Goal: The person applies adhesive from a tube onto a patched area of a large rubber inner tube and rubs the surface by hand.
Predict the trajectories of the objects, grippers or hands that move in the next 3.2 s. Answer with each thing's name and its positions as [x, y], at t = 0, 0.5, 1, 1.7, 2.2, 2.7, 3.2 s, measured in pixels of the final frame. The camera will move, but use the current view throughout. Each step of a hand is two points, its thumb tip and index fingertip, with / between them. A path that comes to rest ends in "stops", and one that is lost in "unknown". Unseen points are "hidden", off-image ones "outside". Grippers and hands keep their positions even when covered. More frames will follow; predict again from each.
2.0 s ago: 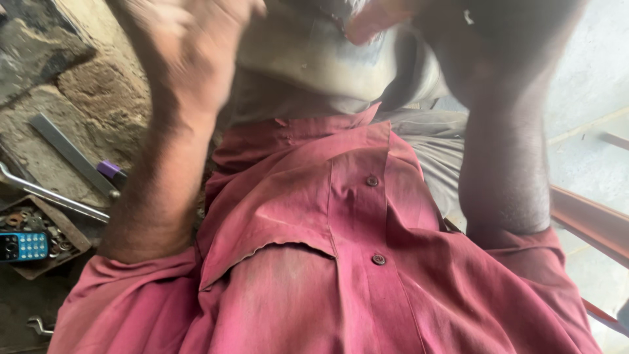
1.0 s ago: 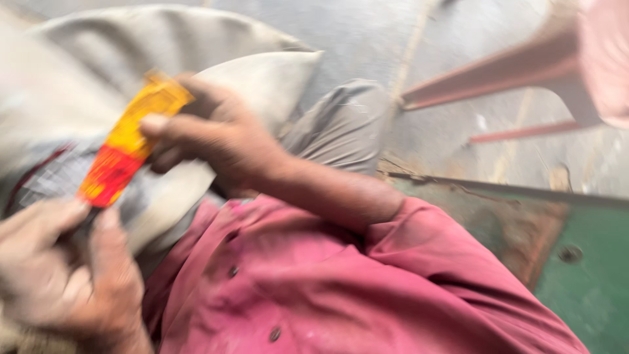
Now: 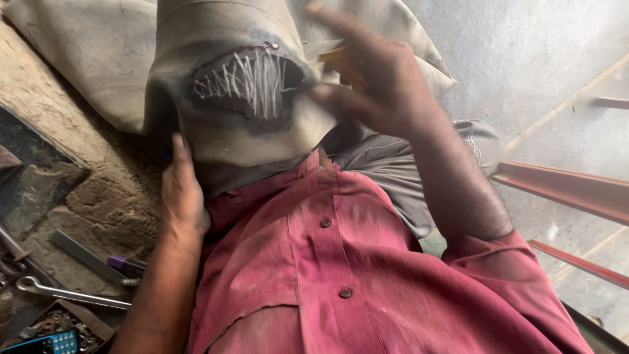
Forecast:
red and yellow adhesive tube: [332, 54] [324, 87] [286, 89] [256, 116] [300, 139] [380, 114] [367, 35]
large grey patched rubber inner tube: [246, 79] [244, 76] [229, 70] [206, 82] [223, 77] [225, 76] [239, 78]
left hand: [174, 141]/[196, 138] [130, 127]/[143, 111] [126, 130]/[136, 114] [132, 128]/[144, 118] [127, 127]/[136, 111] [51, 135]/[49, 127] [139, 126]/[141, 138]
right hand: [323, 89]/[325, 8] [297, 120]/[283, 40] [263, 127]/[233, 40] [251, 154]/[207, 82] [280, 165]/[240, 94] [348, 119]/[358, 65] [347, 59]/[345, 50]

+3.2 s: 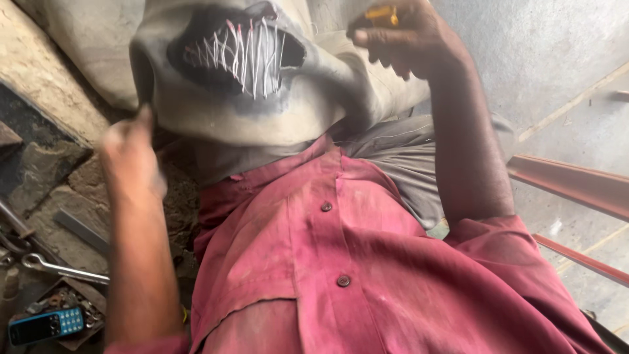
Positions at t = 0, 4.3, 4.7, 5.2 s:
red and yellow adhesive tube: [381, 14] [406, 43] [366, 77] [459, 80]
large grey patched rubber inner tube: [246, 59] [222, 58] [262, 40] [245, 40]
left hand: [143, 109]/[146, 120] [315, 93]/[305, 45] [304, 95]/[296, 43] [320, 97]/[321, 50]
right hand: [359, 40]/[357, 30] [427, 24]/[413, 8] [388, 38]/[365, 35] [492, 39]/[462, 35]

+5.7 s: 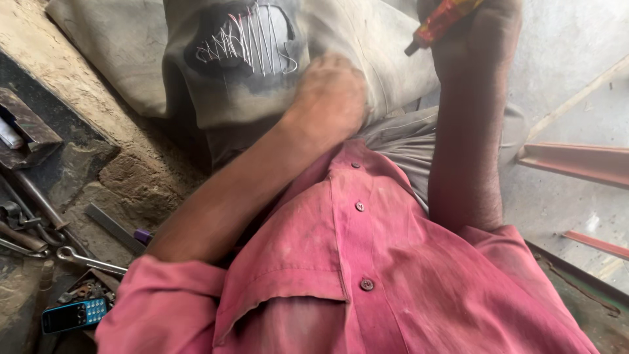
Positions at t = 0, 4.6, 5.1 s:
red and yellow adhesive tube: [449, 16] hidden [296, 46]
large grey patched rubber inner tube: [251, 49] [243, 81] [243, 81]
left hand: [360, 99]/[344, 67] [194, 45]/[189, 47] [189, 53]/[185, 46]
right hand: outside [356, 15]/[366, 21] [327, 25]/[307, 38]

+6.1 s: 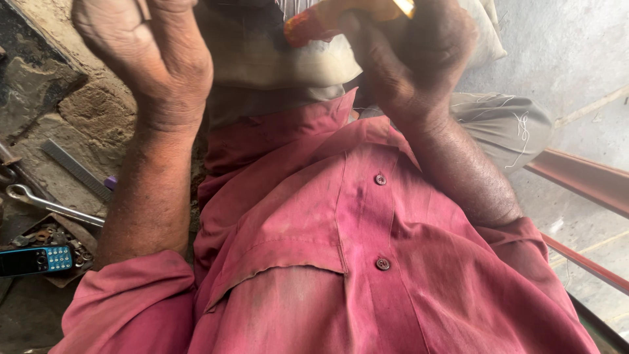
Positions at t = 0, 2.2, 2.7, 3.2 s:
left hand: outside outside/[164, 9] outside/[170, 4] outside

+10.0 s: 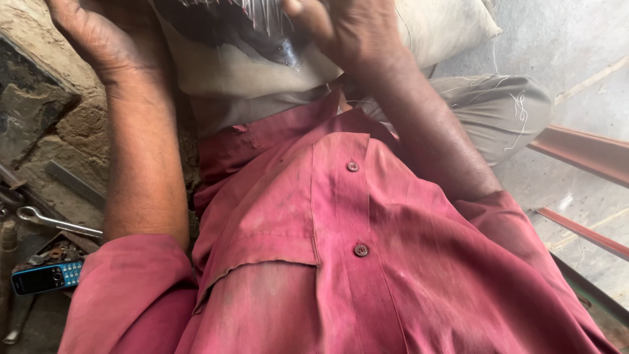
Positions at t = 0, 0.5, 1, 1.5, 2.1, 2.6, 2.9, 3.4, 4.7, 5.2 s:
red and yellow adhesive tube: hidden outside outside [351, 12] [393, 11] [406, 14] [396, 19] [366, 23] outside [386, 6]
large grey patched rubber inner tube: [255, 29] [255, 23] [256, 27] outside stops
small dark tube cap: hidden hidden hidden hidden [309, 23] [330, 28] hidden hidden [300, 113] [300, 112]
left hand: outside outside outside [283, 12]/outside [323, 27]/[302, 19] [329, 27]/[314, 29] [322, 106]/[297, 105] [315, 116]/[287, 119] [313, 116]/[288, 112] [313, 115]/[291, 111]

